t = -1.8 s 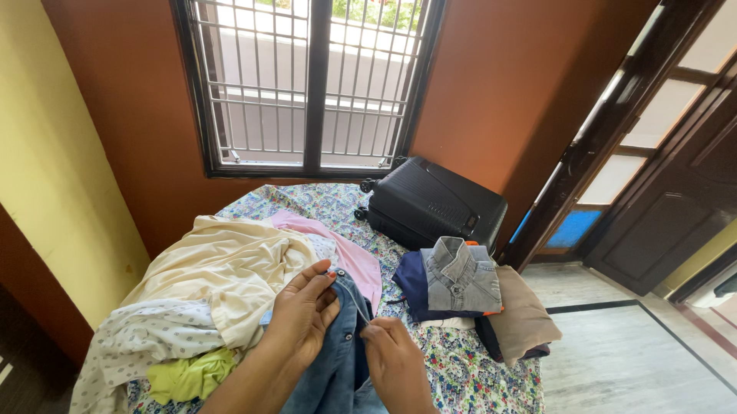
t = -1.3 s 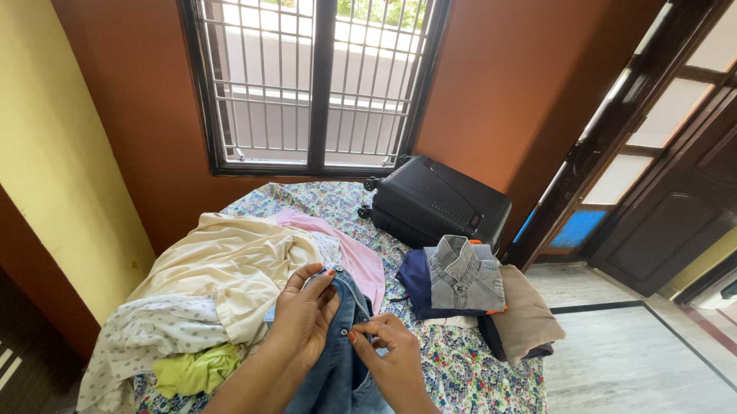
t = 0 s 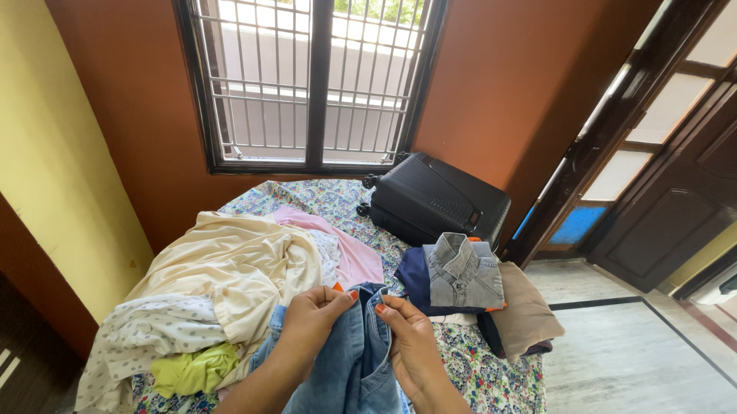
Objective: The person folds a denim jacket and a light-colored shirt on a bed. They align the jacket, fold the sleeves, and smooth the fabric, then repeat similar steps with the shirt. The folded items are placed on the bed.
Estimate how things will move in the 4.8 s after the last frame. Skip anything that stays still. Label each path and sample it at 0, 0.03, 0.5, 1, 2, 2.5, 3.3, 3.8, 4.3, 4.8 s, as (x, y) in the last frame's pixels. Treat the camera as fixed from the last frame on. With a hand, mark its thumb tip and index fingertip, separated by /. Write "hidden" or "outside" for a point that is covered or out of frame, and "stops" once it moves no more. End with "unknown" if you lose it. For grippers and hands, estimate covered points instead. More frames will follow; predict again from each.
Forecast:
blue denim shirt: (348, 362) (348, 362) (344, 368) (344, 370) (347, 372) (344, 372) (345, 377) stops
left hand: (352, 296)/(351, 308) (352, 297)/(351, 309) (359, 303)/(356, 318) (358, 302)/(348, 317) (365, 311)/(360, 296) (365, 315)/(362, 307) (369, 330)/(369, 297) (369, 324)/(358, 312) (370, 330)/(368, 311) (370, 322)/(360, 315)
right hand: (382, 309)/(378, 299) (381, 309)/(377, 299) (373, 311)/(372, 304) (373, 316)/(369, 305) (379, 310)/(379, 301) (378, 309)/(386, 303) (376, 312)/(385, 303) (378, 314)/(399, 303) (377, 316)/(393, 306) (378, 326)/(405, 303)

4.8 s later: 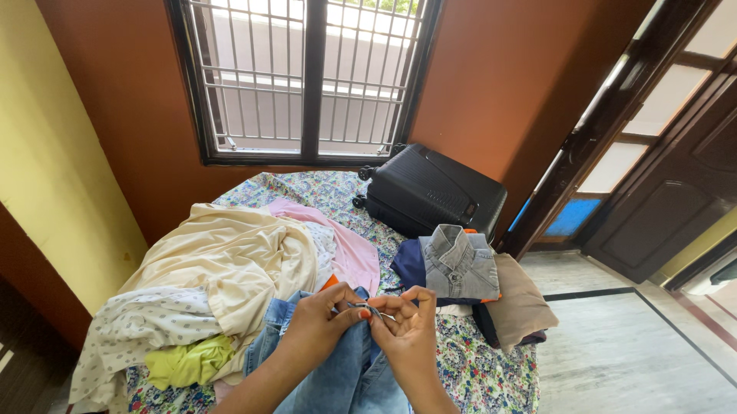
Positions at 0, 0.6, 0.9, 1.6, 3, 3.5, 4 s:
blue denim shirt: (343, 370) (343, 370) (342, 370) (345, 368) (350, 368) (334, 356) (333, 357)
left hand: (366, 313)/(356, 307) (366, 322)/(362, 312) (364, 318)/(354, 311) (364, 308)/(360, 305) (373, 298)/(362, 251) (344, 270)/(330, 241) (334, 269)/(319, 254)
right hand: (374, 317)/(401, 294) (374, 319)/(391, 292) (375, 314)/(394, 292) (383, 311)/(406, 307) (390, 298)/(396, 286) (357, 329)/(374, 310) (370, 320)/(382, 308)

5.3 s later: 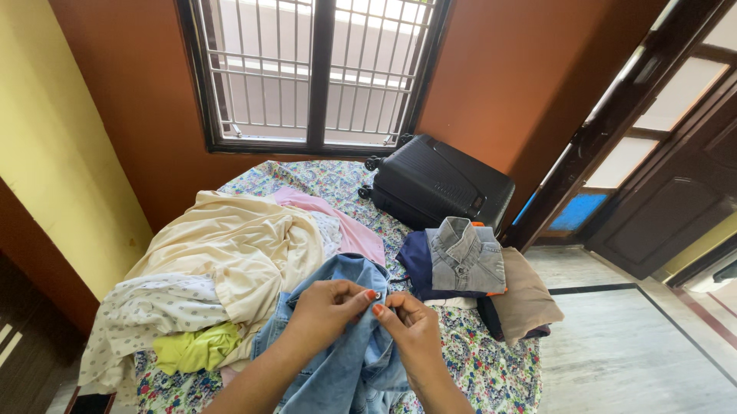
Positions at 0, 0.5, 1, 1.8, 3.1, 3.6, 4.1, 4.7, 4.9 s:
left hand: (372, 293)/(368, 300) (372, 298)/(372, 303) (365, 291)/(366, 295) (366, 293)/(358, 274) (362, 303)/(360, 271) (362, 300)/(366, 271) (364, 301)/(359, 271) (363, 289)/(349, 265) (353, 281)/(341, 266)
right hand: (379, 308)/(380, 308) (381, 309)/(379, 305) (386, 303)/(382, 295) (381, 301)/(379, 294) (376, 312)/(372, 302) (371, 317)/(373, 300) (376, 311)/(374, 301) (380, 303)/(375, 295) (362, 314)/(370, 297)

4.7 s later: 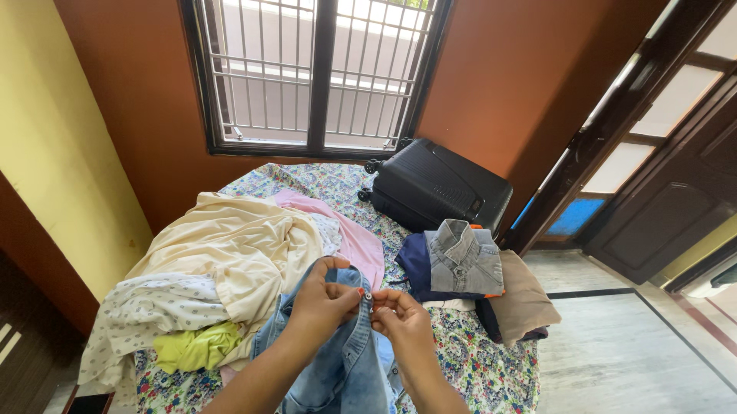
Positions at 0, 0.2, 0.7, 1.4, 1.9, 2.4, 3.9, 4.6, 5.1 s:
left hand: (361, 290)/(348, 267) (352, 283)/(339, 268) (367, 309)/(348, 299) (372, 312)/(372, 317) (365, 299)/(361, 289) (360, 296)/(336, 266) (369, 306)/(362, 298) (375, 311)/(369, 293) (368, 300)/(360, 295)
right hand: (378, 305)/(373, 297) (361, 315)/(368, 299) (382, 298)/(384, 283) (381, 281)/(377, 286) (371, 295)/(371, 301) (381, 302)/(380, 292) (380, 305)/(386, 296) (384, 308)/(389, 296) (382, 309)/(390, 304)

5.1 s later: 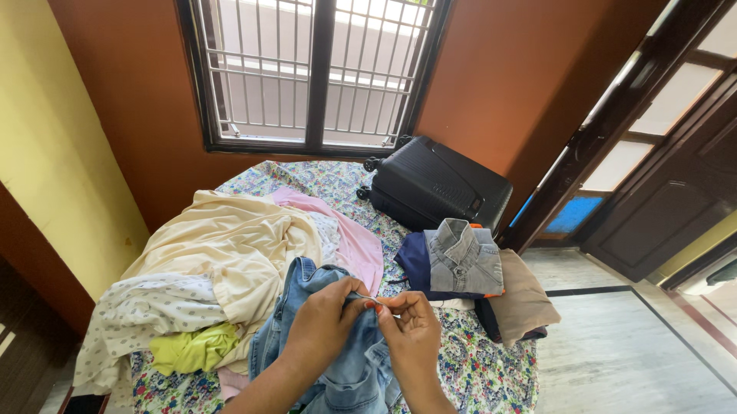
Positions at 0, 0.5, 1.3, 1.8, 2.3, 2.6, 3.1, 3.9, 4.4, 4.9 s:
blue denim shirt: (348, 356) (338, 350) (343, 351) (345, 351) (333, 344) (337, 352) (320, 350) (278, 341) stops
left hand: (368, 301)/(361, 296) (358, 292)/(364, 283) (362, 304)/(364, 285) (366, 305)/(369, 284) (343, 281)/(345, 265) (332, 285)/(338, 275) (306, 275)/(314, 262) (186, 235)/(208, 235) (188, 236)/(222, 232) (192, 241)/(227, 238)
right hand: (383, 310)/(391, 304) (362, 329)/(367, 319) (379, 305)/(381, 302) (382, 306)/(382, 299) (366, 349)/(374, 346) (394, 328)/(396, 329) (349, 349)/(361, 308) (439, 232)/(426, 231) (387, 370)/(379, 356) (397, 334)/(378, 336)

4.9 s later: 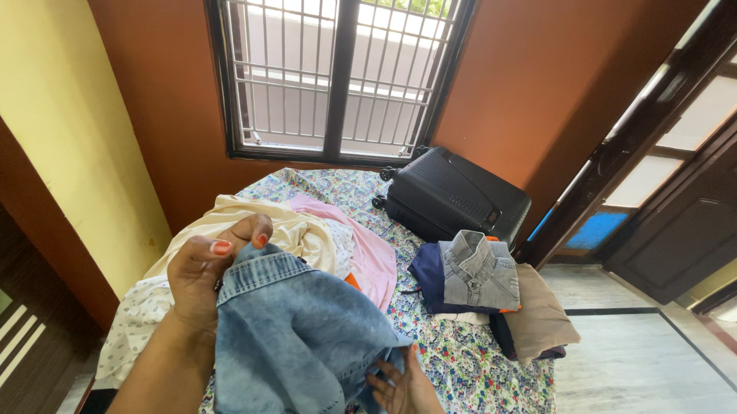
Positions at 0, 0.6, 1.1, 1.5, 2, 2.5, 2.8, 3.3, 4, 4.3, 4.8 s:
blue denim shirt: (302, 345) (342, 349) (370, 317) (343, 351) (328, 333) (315, 334) (314, 334) (318, 330) (326, 361) (332, 374) (317, 341)
left hand: (227, 245)/(258, 243) (241, 322)/(293, 341) (350, 286)/(311, 227) (337, 301)/(336, 266) (310, 247)/(310, 204) (311, 247)/(305, 199) (312, 250)/(308, 202) (301, 246)/(298, 203) (275, 266)/(263, 244) (341, 340)/(359, 299) (292, 235)/(290, 225)
right hand: (415, 346)/(395, 347) (426, 277)/(454, 251) (422, 278)/(375, 221) (410, 274)/(369, 255) (367, 319)/(364, 301) (332, 346)/(340, 337) (329, 343)/(336, 335) (359, 319)/(350, 317) (368, 313)/(367, 308) (344, 326)/(340, 319) (385, 333)/(384, 310)

